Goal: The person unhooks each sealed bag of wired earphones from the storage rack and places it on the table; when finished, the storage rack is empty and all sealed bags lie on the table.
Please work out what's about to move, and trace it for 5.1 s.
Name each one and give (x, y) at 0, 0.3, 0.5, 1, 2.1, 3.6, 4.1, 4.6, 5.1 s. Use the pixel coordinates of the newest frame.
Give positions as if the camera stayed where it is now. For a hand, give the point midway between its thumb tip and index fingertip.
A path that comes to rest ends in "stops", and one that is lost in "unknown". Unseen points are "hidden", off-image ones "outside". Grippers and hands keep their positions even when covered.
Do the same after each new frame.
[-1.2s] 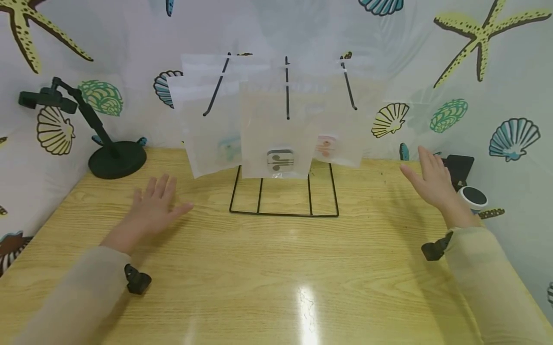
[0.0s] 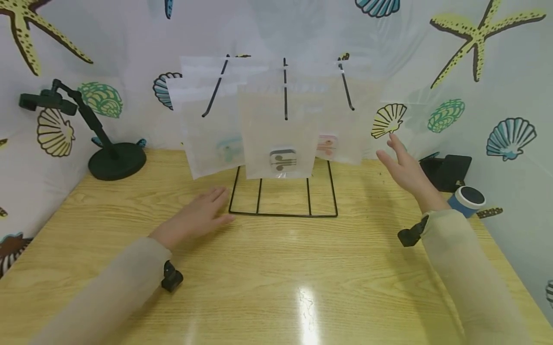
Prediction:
translucent zip bag with pink earphones: (342, 118) (342, 118) (342, 118) (342, 117) (343, 120) (357, 135) (360, 143) (363, 150) (367, 156)
right hand: (359, 144) (358, 136) (354, 132) (346, 130) (352, 133) (367, 147) (369, 152) (372, 157) (378, 162)

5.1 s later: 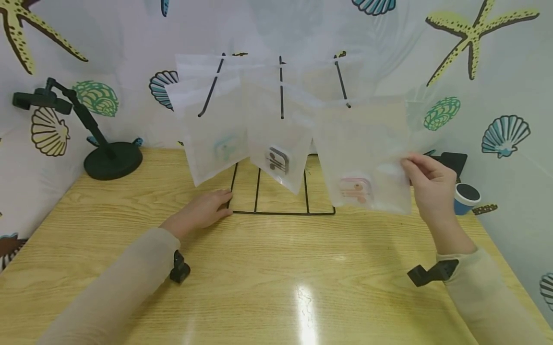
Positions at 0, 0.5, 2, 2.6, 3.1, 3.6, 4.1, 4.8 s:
translucent zip bag with pink earphones: (364, 154) (368, 157) (408, 173) (393, 167) (380, 178) (372, 187) (369, 187) (364, 189)
right hand: (375, 160) (382, 163) (411, 174) (389, 164) (378, 171) (371, 176) stops

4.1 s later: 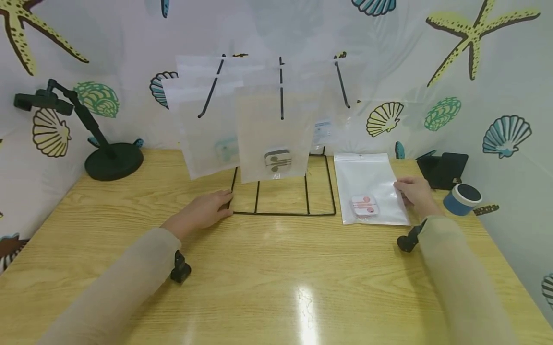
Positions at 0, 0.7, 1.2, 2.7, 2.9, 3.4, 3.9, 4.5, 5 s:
right hand: (370, 181) (371, 181) (380, 166) (342, 112) (339, 111) (334, 111) (333, 115) (335, 117) (339, 120)

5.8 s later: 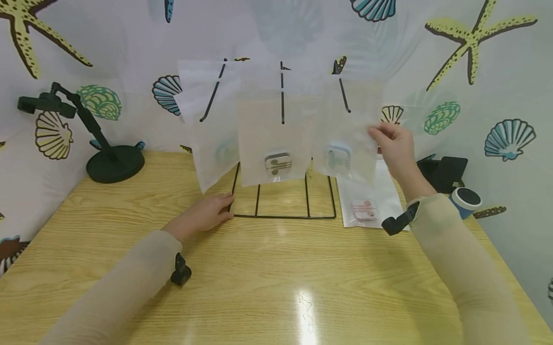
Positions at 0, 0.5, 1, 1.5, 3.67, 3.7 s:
translucent zip bag with blue earphones: (346, 129) (347, 138) (352, 146) (356, 155) (404, 200) (406, 201)
right hand: (344, 133) (347, 141) (350, 147) (354, 155) (407, 195) (409, 196)

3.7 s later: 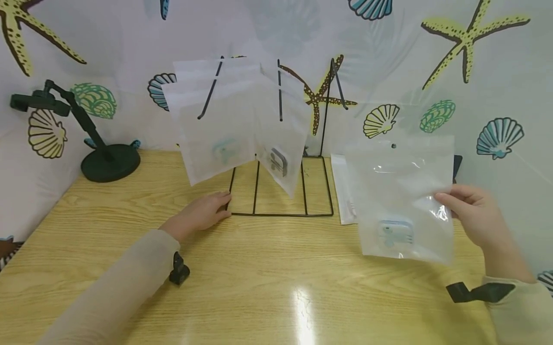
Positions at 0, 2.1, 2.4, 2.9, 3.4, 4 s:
translucent zip bag with blue earphones: (402, 199) (468, 268) (468, 268) (465, 267) (454, 273) (454, 273)
right hand: (405, 194) (449, 249) (452, 248) (453, 245) (457, 243) (454, 216)

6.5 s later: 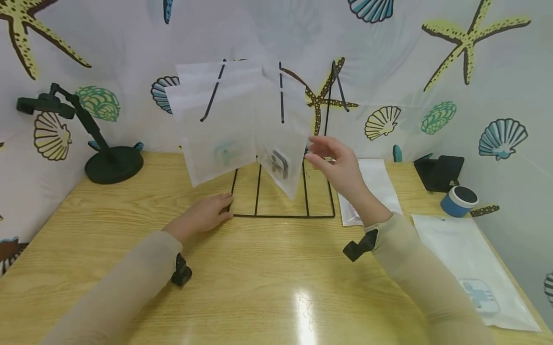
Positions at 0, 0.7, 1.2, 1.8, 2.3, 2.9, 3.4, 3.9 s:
translucent zip bag with black earphones: (282, 138) (285, 138) (287, 141) (288, 146) (290, 156) (302, 178) (311, 186) (326, 199)
right hand: (292, 151) (289, 147) (296, 144) (301, 147) (302, 154) (319, 172) (330, 178) (346, 190)

